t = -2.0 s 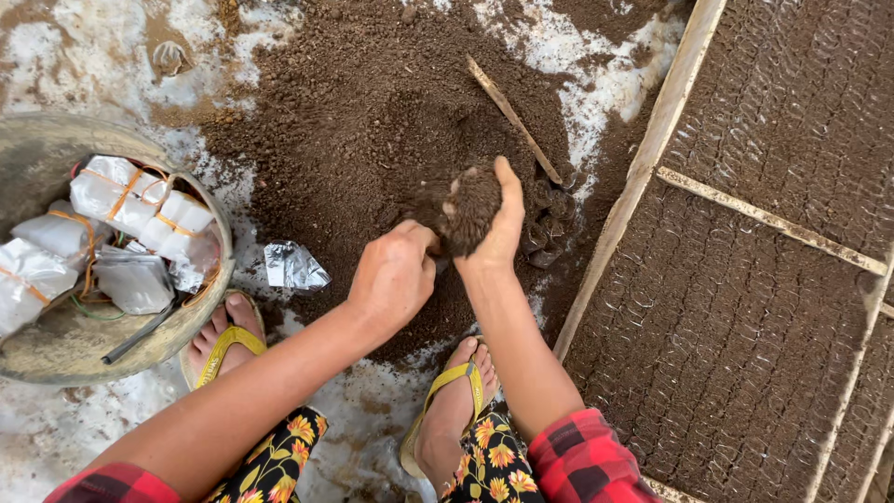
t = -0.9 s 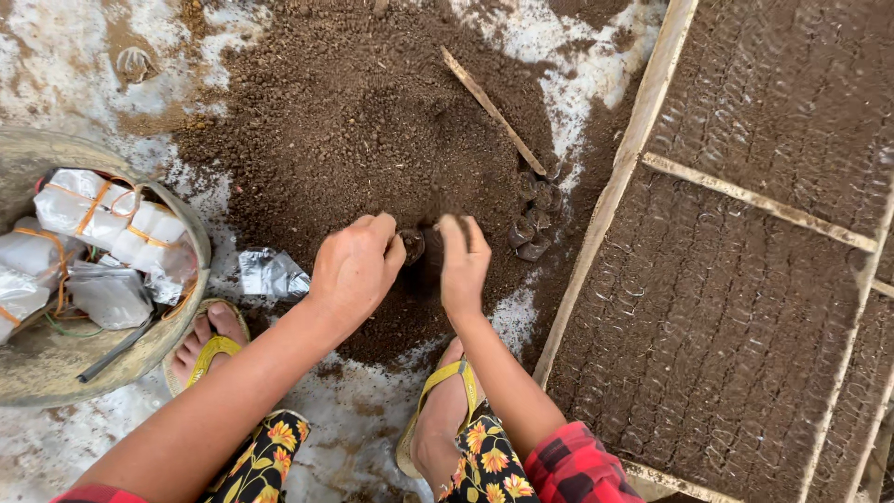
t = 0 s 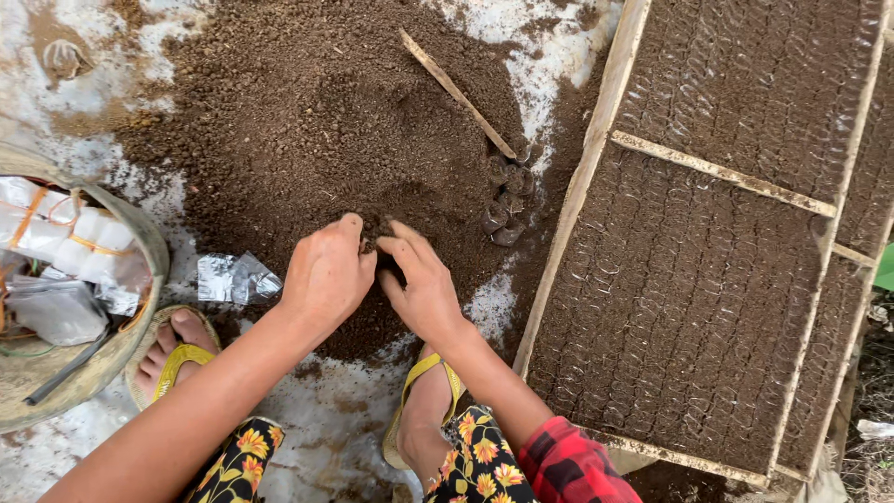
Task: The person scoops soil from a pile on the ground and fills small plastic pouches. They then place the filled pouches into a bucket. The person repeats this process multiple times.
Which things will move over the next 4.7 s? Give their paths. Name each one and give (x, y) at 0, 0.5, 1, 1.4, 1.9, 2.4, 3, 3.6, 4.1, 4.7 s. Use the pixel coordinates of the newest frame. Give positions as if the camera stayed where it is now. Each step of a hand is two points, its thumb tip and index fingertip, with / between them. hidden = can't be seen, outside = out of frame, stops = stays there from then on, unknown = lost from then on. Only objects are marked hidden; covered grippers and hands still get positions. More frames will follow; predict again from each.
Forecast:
small clear plastic pouch: (373, 233) (532, 215) hidden hidden hidden hidden hidden hidden hidden hidden
small clear plastic pouch: (240, 278) (240, 278) (238, 275) (249, 275) (297, 288) (308, 270) (280, 266) (321, 244) (361, 248) (348, 244)
left hand: (364, 248)/(353, 253) (246, 244)/(235, 226) (246, 280)/(221, 232) (257, 268)/(257, 265) (309, 280)/(315, 234) (332, 261)/(342, 272) (312, 244)/(321, 256) (322, 231)/(349, 234) (373, 267)/(375, 241) (343, 235)/(336, 234)
right hand: (386, 269)/(379, 238) (528, 215)/(535, 204) (412, 263)/(413, 221) (377, 253)/(380, 219) (339, 263)/(341, 262) (341, 277)/(347, 266) (345, 297)/(350, 287) (350, 191)/(351, 176) (444, 163)/(415, 155) (364, 257)/(365, 234)

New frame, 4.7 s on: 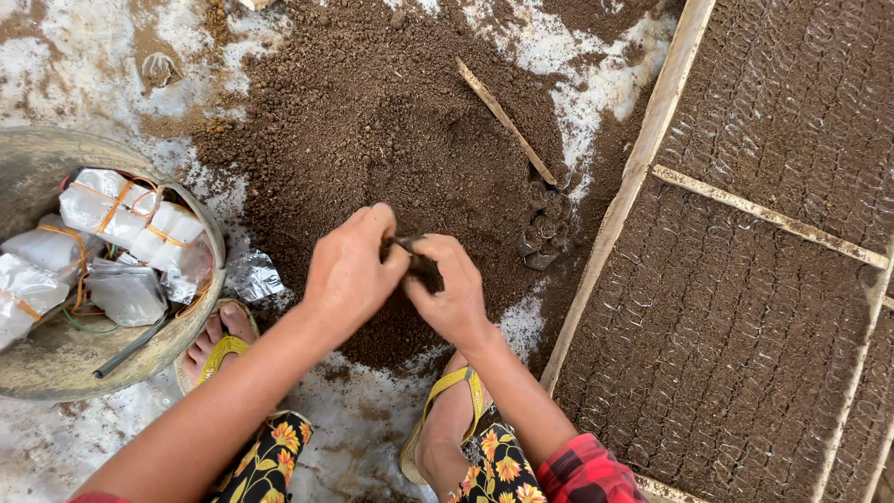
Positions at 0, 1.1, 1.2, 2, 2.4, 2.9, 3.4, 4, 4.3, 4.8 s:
small clear plastic pouch: (409, 256) (417, 245) (421, 238) (587, 188) hidden hidden hidden hidden hidden hidden
small clear plastic pouch: (254, 277) (254, 277) (254, 277) (254, 277) (254, 277) (314, 261) (375, 246) (393, 249) (401, 260) (388, 255)
left hand: (392, 247)/(385, 246) (398, 235)/(393, 238) (399, 233)/(393, 238) (348, 251)/(343, 243) (274, 294)/(233, 241) (275, 286)/(269, 257) (364, 238)/(353, 214) (390, 258)/(381, 234) (408, 272)/(400, 259) (381, 248)/(383, 282)
right hand: (408, 270)/(412, 248) (441, 239)/(445, 211) (438, 234)/(435, 208) (588, 189)/(595, 187) (541, 204)/(543, 191) (391, 275)/(383, 275) (373, 276)/(371, 269) (412, 261)/(411, 262) (407, 273)/(416, 271) (412, 283)/(398, 272)

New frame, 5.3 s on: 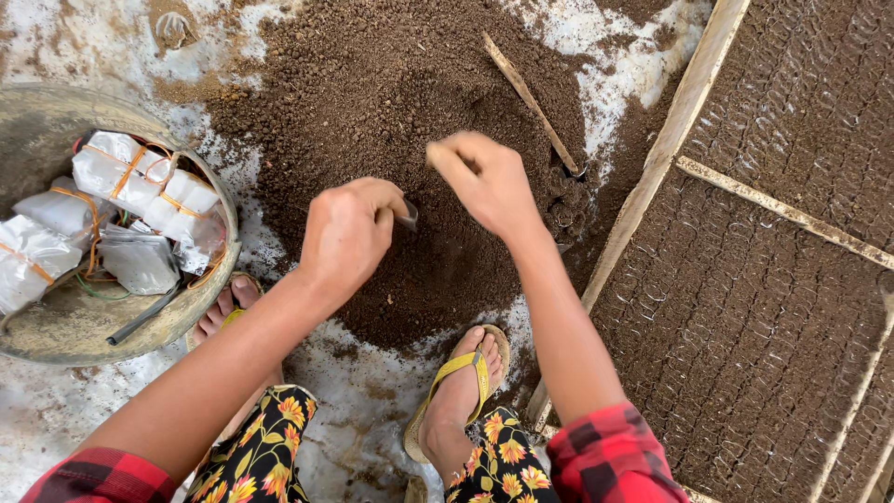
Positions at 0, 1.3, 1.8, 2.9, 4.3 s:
small clear plastic pouch: (405, 215) (418, 226) (423, 234) (483, 252) hidden
left hand: (386, 200)/(404, 217) (395, 225)/(384, 234) (402, 241)/(401, 235) (435, 248)/(429, 238) (282, 272)/(286, 280)
right hand: (430, 143)/(427, 163) (418, 250)/(435, 219) (448, 246)/(428, 226) (487, 261)/(481, 254) (361, 276)/(365, 214)

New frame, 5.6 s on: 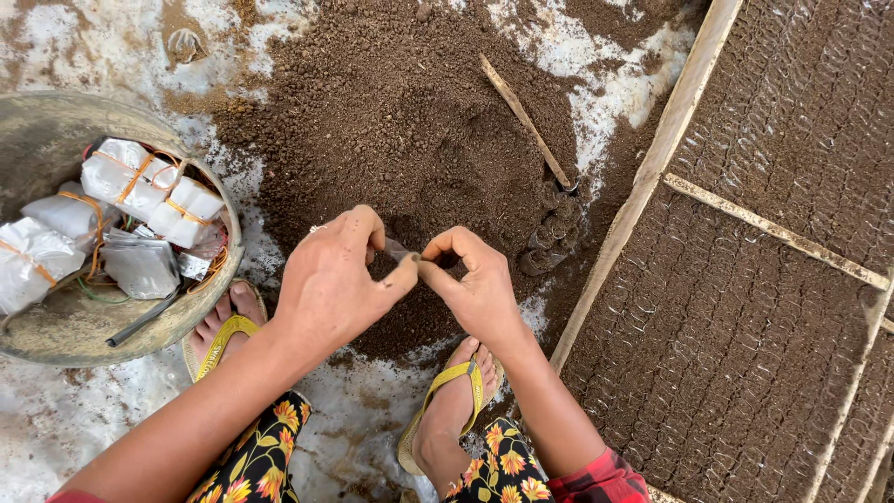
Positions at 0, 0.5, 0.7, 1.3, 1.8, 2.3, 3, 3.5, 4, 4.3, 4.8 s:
small clear plastic pouch: (400, 253) (407, 237) (405, 250) (417, 246) (407, 242) (400, 242) (395, 235) (446, 249) (442, 241) (433, 235) (428, 244)
left hand: (412, 257)/(384, 247) (400, 245)/(401, 253) (395, 241)/(395, 253) (404, 233)/(399, 243) (394, 236)/(394, 247) (390, 247)/(395, 214) (371, 221)/(391, 225) (431, 275)/(439, 254) (427, 261)/(436, 239) (415, 246)/(427, 215) (409, 225)/(405, 235)
right hand: (418, 261)/(424, 258) (412, 261)/(423, 261) (415, 263)/(427, 258) (419, 265)/(431, 261) (411, 269)/(408, 245) (416, 270)/(414, 267) (364, 183)/(378, 155) (536, 168)/(504, 203) (469, 261)/(452, 246) (434, 252)/(427, 238) (423, 260)/(424, 233)

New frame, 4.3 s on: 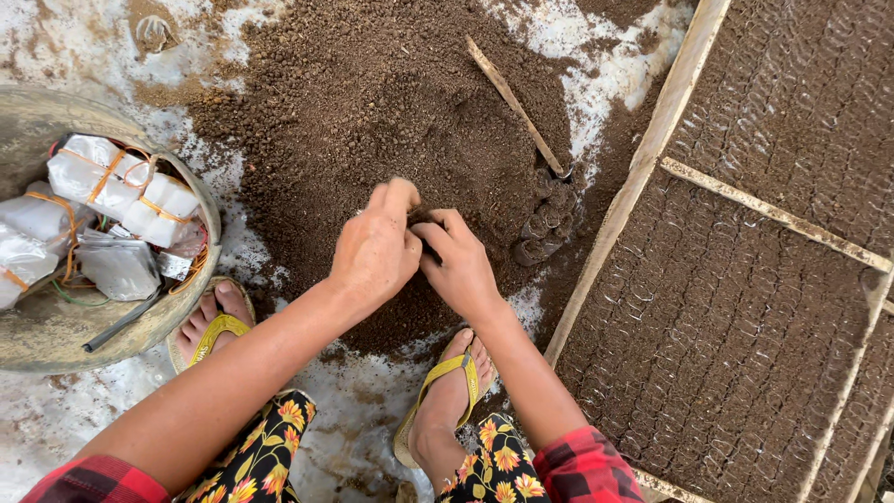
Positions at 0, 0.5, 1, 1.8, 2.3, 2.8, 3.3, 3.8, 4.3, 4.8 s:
small clear plastic pouch: (420, 228) (415, 236) (413, 223) (407, 221) (401, 221) (393, 230) (409, 247) (382, 235) (404, 231) (432, 249)
left hand: (402, 239)/(413, 206) (395, 218)/(390, 228) (389, 216)/(383, 228) (401, 221)/(397, 191) (376, 196)/(403, 200) (362, 193)/(392, 208) (389, 203)/(408, 214) (350, 191)/(376, 212) (379, 207)/(393, 223) (401, 227)/(404, 236)
right hand: (422, 245)/(414, 230) (410, 254)/(410, 226) (428, 245)/(432, 221) (415, 256)/(414, 230) (405, 238)/(410, 226) (447, 221)/(435, 247) (491, 194)/(453, 234) (443, 240)/(431, 231) (397, 264)/(406, 229) (418, 254)/(428, 226)

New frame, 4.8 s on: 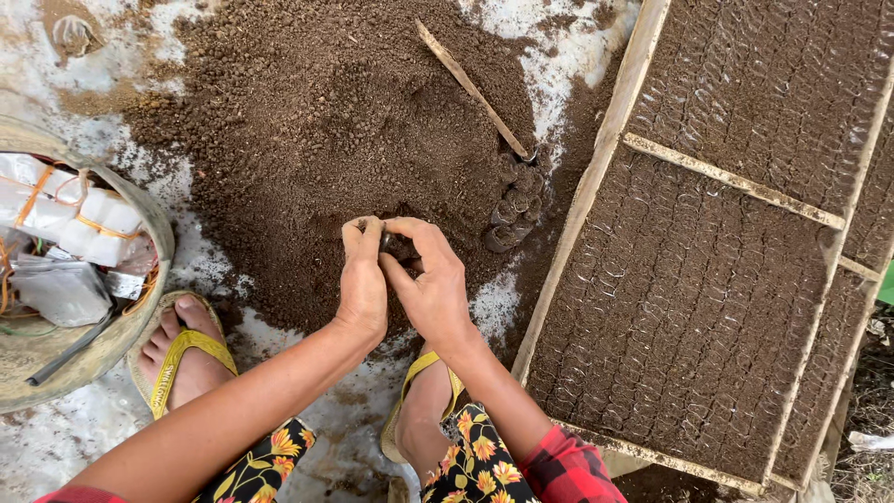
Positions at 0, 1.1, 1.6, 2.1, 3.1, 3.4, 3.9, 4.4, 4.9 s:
small clear plastic pouch: (395, 246) (544, 184) hidden hidden (545, 189) stops
small clear plastic pouch: hidden hidden hidden (13, 265) (296, 280) (356, 230) (367, 228) (388, 209) (373, 235)
left hand: (366, 224)/(370, 233) outside (54, 307)/(49, 263) outside/(9, 269) (267, 259)/(259, 271) (337, 237)/(338, 235) (337, 219)/(348, 221) (391, 219)/(383, 206) (364, 217)/(351, 234)
right hand: (382, 251)/(390, 222) (554, 187)/(550, 170) (489, 196)/(504, 168) (420, 222)/(438, 181) (296, 274)/(287, 269) (349, 252)/(351, 238) (389, 224)/(395, 226) (405, 212)/(414, 215) (383, 258)/(379, 252)

